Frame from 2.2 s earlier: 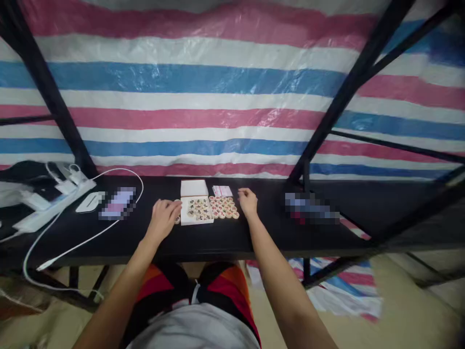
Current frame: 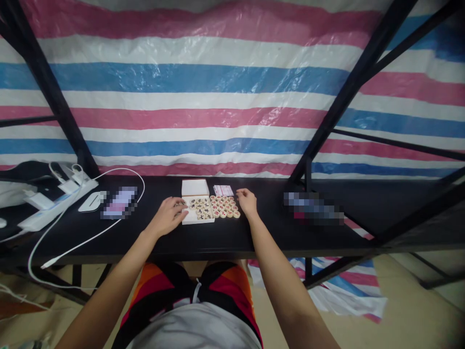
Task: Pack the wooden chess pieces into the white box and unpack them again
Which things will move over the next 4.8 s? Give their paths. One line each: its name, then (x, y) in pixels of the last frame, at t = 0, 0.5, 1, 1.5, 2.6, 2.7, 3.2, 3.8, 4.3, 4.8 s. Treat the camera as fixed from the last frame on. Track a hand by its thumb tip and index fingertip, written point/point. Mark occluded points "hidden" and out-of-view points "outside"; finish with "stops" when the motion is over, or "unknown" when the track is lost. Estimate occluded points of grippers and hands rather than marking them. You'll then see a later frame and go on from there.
round wooden chess piece: (184, 209) (172, 207) (171, 205) (172, 206) hidden hidden hidden (172, 205) stops
round wooden chess piece: (193, 206) (193, 206) (193, 206) (193, 206) (193, 206) (193, 205) (193, 205) (166, 211) (170, 211) (170, 211)
left hand: (186, 211)/(189, 208) (172, 209)/(174, 209) (170, 208)/(174, 200) (172, 207)/(175, 203) (185, 205)/(186, 206) (193, 204)/(192, 205) (195, 206)/(193, 205) (170, 213)/(167, 214) (172, 214)/(172, 213) (180, 225)/(180, 217)

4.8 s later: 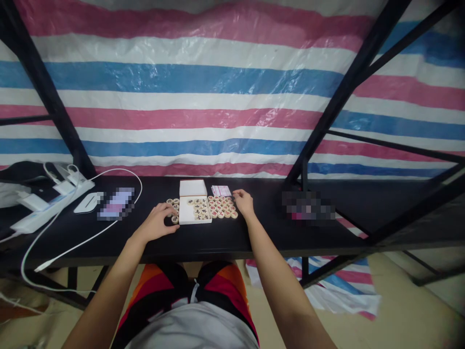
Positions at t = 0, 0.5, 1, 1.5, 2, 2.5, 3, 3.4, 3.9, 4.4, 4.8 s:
round wooden chess piece: (190, 202) (190, 202) (190, 202) (191, 201) (180, 200) (167, 219) stops
round wooden chess piece: (197, 203) (197, 203) (197, 203) (197, 203) (197, 203) (197, 203) (197, 203) (197, 203) (198, 199) (168, 186) (159, 199)
left hand: (178, 226)/(178, 218) (177, 223)/(178, 214) (179, 218)/(180, 212) (191, 203)/(194, 203) (184, 204)/(185, 200) (167, 224)/(169, 220) (171, 221)/(173, 213) (202, 202)/(201, 204) (198, 202)/(199, 203) (171, 191)/(171, 187) (164, 202)/(165, 201)

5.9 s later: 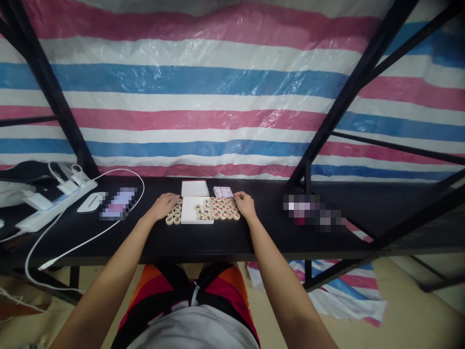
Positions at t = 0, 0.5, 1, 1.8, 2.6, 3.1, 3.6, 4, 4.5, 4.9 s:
round wooden chess piece: (197, 207) (197, 207) (198, 206) (174, 201) (159, 214) (164, 209) stops
left hand: (177, 197)/(181, 199) (181, 198)/(183, 205) (201, 206)/(200, 207) (178, 201)/(180, 198) (162, 216)/(164, 215) (164, 217)/(166, 211) (164, 217)/(167, 210) (169, 217)/(172, 214) (205, 216)/(206, 218) (200, 214)/(204, 214)

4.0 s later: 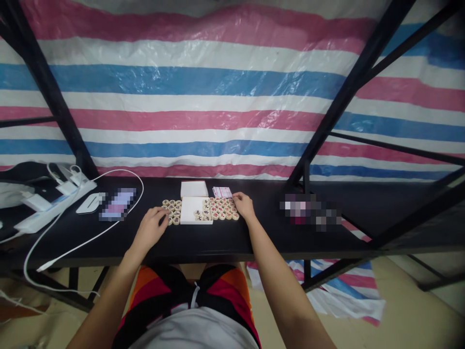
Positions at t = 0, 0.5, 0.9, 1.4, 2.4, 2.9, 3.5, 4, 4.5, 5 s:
round wooden chess piece: (198, 212) (201, 213) (201, 209) (162, 204) (160, 217) stops
left hand: (168, 218)/(171, 214) (204, 216)/(204, 218) (199, 214)/(203, 214) (167, 204)/(168, 203) (156, 218)/(160, 216) (161, 219)/(162, 216) (162, 223)/(163, 222) (162, 223)/(163, 225) (169, 220)/(169, 224) (201, 216)/(198, 217)

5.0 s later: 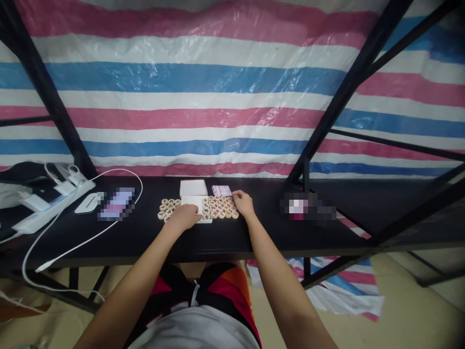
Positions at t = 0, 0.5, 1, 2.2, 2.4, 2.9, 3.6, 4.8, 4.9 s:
round wooden chess piece: (198, 216) (190, 203) (155, 201) stops
round wooden chess piece: (206, 210) (206, 210) (206, 210) (206, 210) (205, 210) (205, 208) (137, 210) (154, 208) (154, 208)
left hand: (201, 215)/(197, 216) (191, 207)/(191, 203) (159, 203)/(158, 199) (197, 209)/(200, 207) (206, 212)/(210, 211) (209, 212)/(208, 212) (143, 211)/(141, 210) (155, 209)/(155, 207) (157, 207)/(156, 205)

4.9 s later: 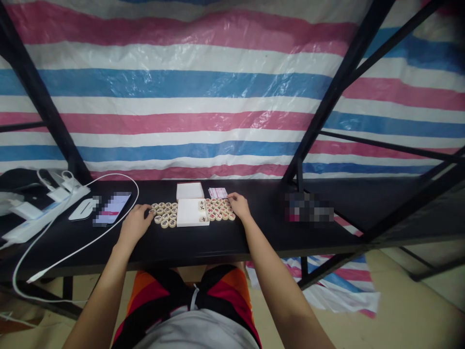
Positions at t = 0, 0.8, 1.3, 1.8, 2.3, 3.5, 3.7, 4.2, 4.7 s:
round wooden chess piece: (203, 219) (204, 214) (203, 214) (193, 206) (147, 231) (157, 224) stops
left hand: (154, 212)/(154, 209) (206, 220)/(208, 218) (206, 219)/(208, 219) (195, 211)/(198, 208) (151, 232)/(152, 232) (158, 233)/(158, 221) (162, 228)/(159, 215) (161, 228)/(160, 215) (191, 214)/(195, 211)

